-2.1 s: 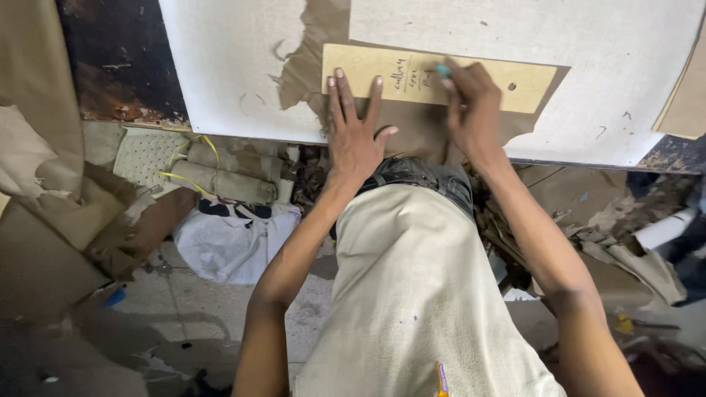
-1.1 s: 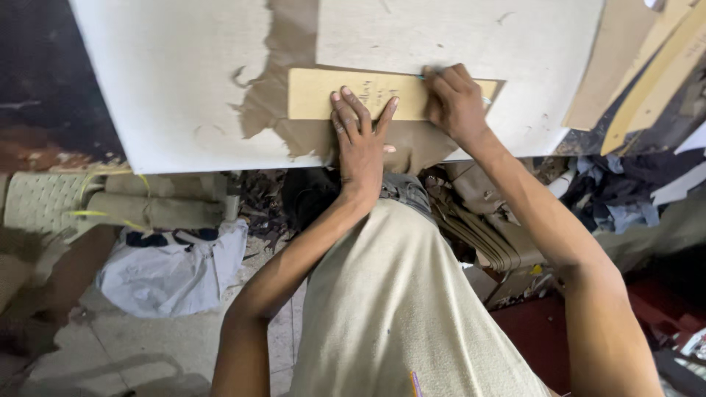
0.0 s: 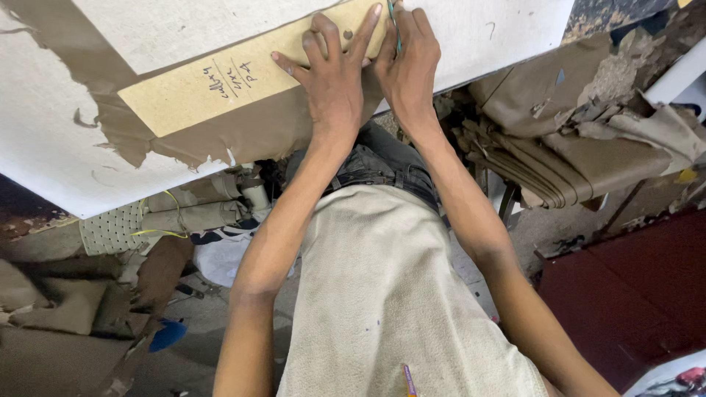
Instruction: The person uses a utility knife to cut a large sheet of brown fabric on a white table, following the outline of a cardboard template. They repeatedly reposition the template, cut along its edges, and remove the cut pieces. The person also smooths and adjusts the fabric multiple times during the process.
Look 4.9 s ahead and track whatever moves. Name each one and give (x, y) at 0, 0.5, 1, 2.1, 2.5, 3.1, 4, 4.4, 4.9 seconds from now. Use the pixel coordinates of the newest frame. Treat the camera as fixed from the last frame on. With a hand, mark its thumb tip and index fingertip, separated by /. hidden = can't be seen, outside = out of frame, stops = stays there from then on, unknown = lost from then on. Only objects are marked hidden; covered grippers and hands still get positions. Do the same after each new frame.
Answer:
teal utility knife: (394, 22) (407, 51) (448, 28) (166, 79) (232, 148) (312, 101) (467, 9) outside (406, 25)
long cardboard template with writing: (254, 68) (254, 68) (254, 68) (254, 68) (254, 68) (254, 68) (254, 68) (282, 117) (264, 127)
left hand: (347, 54)/(371, 7) (354, 47)/outside (210, 78)/(157, 63) (218, 51)/(194, 40) unknown
right hand: (394, 32)/(394, 14) (421, 66)/(415, 50) (460, 38)/(461, 37) (183, 99)/(166, 79) (250, 174)/(249, 134) (226, 124)/(216, 92) (451, 4)/outside outside (395, 36)/(392, 33)

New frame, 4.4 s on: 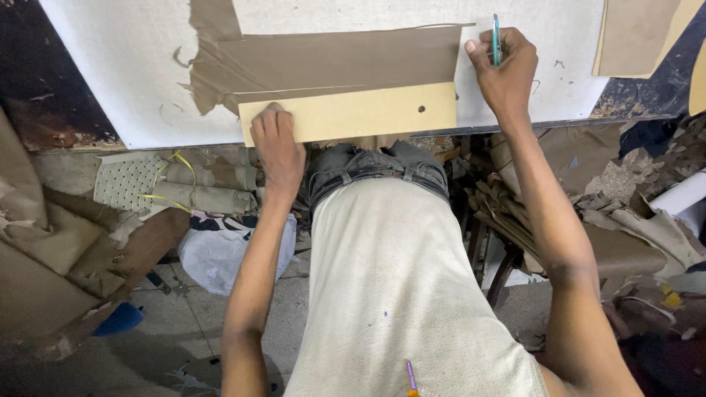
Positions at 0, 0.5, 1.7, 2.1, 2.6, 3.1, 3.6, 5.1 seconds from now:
teal utility knife: (496, 42) (464, 78) (695, 125) (658, 87) (513, 92) (452, 124) (474, 75) (468, 61)
long cardboard template with writing: (349, 114) (336, 112) (666, 102) outside outside hidden hidden hidden
long brown fabric strip: (347, 60) (352, 65) (684, 95) outside (678, 110) stops
ragged brown fabric offcut: hidden hidden (331, 105) (368, 106) (335, 93) (355, 109) (385, 67) (384, 68)
left hand: (286, 131)/(286, 113) (291, 122)/(294, 88) (422, 94)/(420, 66) (431, 101)/(417, 98) (297, 86)/(285, 75) (314, 105)/(293, 108) (300, 90)/(292, 77) (347, 100)/(339, 63)
right hand: (472, 43)/(482, 44) (452, 85)/(451, 81) (670, 110)/(677, 115) (660, 66)/(650, 63) (481, 91)/(489, 75) (425, 128)/(431, 113) (456, 69)/(457, 75) (450, 46)/(473, 48)

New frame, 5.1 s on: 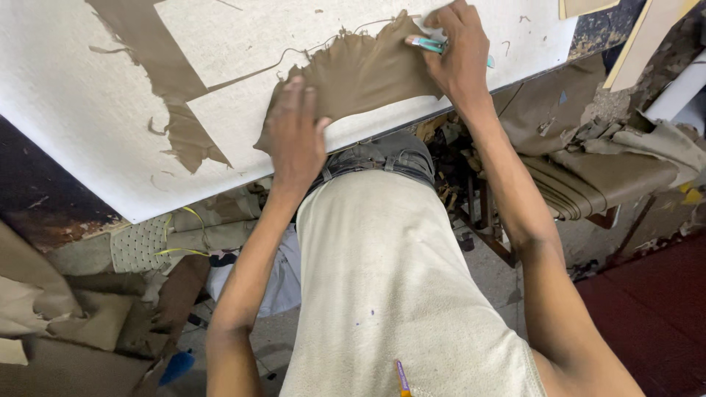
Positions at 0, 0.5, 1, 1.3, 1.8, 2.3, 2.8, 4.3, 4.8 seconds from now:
teal utility knife: (432, 45) (375, 36) (461, 25) (453, 61) (435, 65) (560, 11) outside hidden hidden
left hand: (326, 117)/(308, 85) (400, 141)/(399, 90) (339, 117)/(339, 79) (327, 137)/(297, 93) (380, 137)/(363, 77) (398, 109)/(389, 69) (313, 111)/(283, 86) (314, 95)/(283, 69) (396, 86)/(385, 50)
right hand: (411, 36)/(435, 31) (369, 41)/(372, 33) (434, 21)/(449, 20) (421, 71)/(447, 63) (415, 68)/(428, 60) outside/(541, 4) outside unknown

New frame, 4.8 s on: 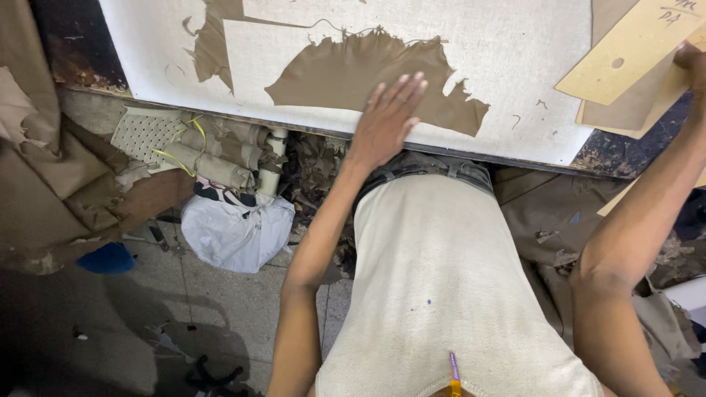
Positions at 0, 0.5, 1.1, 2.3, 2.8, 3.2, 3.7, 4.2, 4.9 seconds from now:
teal utility knife: hidden hidden (435, 148) (456, 148) (461, 153) (407, 88) (416, 96) (460, 118) (442, 154)
left hand: (415, 119)/(420, 82) (307, 100)/(308, 68) (326, 122)/(323, 77) (309, 116)/(310, 79) (312, 116)/(315, 81) (360, 142)/(356, 96) (377, 156)/(375, 106) (366, 144)/(382, 97) (367, 126)/(392, 94)

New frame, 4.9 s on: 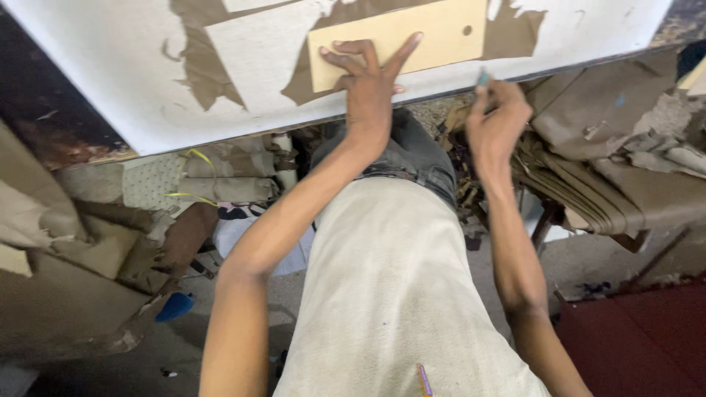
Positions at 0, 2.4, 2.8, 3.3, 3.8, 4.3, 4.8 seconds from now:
teal utility knife: (483, 79) (612, 160) (439, 96) (418, 95) (398, 94) (457, 63) (520, 28)
ragged brown fabric offcut: (370, 9) hidden hidden hidden hidden hidden (449, 53)
short plain cardboard template: (397, 42) (397, 42) (397, 42) (397, 42) (397, 42) (397, 42) (401, 69)
right hand: (488, 86)/(486, 78) (543, 132)/(550, 137) (398, 95)/(374, 76) (366, 109)/(345, 91) (348, 107)/(334, 94) (527, 73)/(507, 51) (528, 30)/(514, 29)

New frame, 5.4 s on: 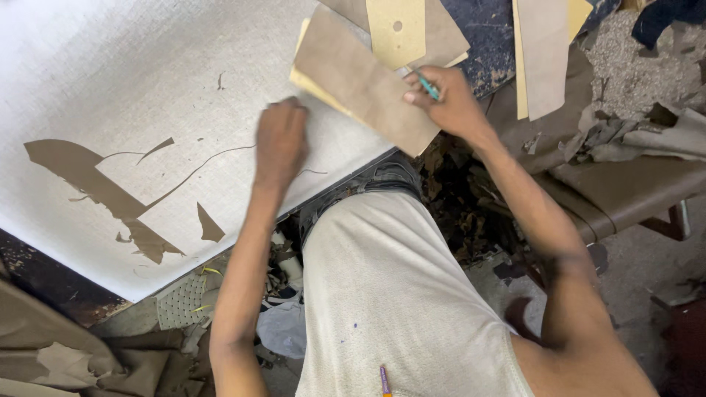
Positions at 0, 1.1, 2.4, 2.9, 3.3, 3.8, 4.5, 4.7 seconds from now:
teal utility knife: (427, 86) (252, 122) (271, 226) (289, 134) (291, 115) (222, 163) (245, 150) (277, 131)
large brown fabric piece: (99, 187) (111, 193) (226, 273) (218, 176) (218, 173) (206, 185) stops
ragged brown fabric offcut: (364, 83) (302, 99) stops
short plain cardboard template: (320, 90) (292, 91) stops
left hand: (298, 124)/(301, 118) (152, 208)/(126, 219) (215, 290)/(219, 294) (220, 197)/(189, 177) (300, 170)/(271, 135) (202, 186)/(176, 171) (209, 187)/(179, 175) (208, 188)/(177, 177)
right hand: (404, 96)/(404, 85) (268, 127)/(262, 122) (257, 235)/(271, 227) (272, 139)/(284, 142) (276, 121)/(287, 120) (228, 168)/(196, 166) (262, 156)/(231, 152) (300, 130)/(268, 127)

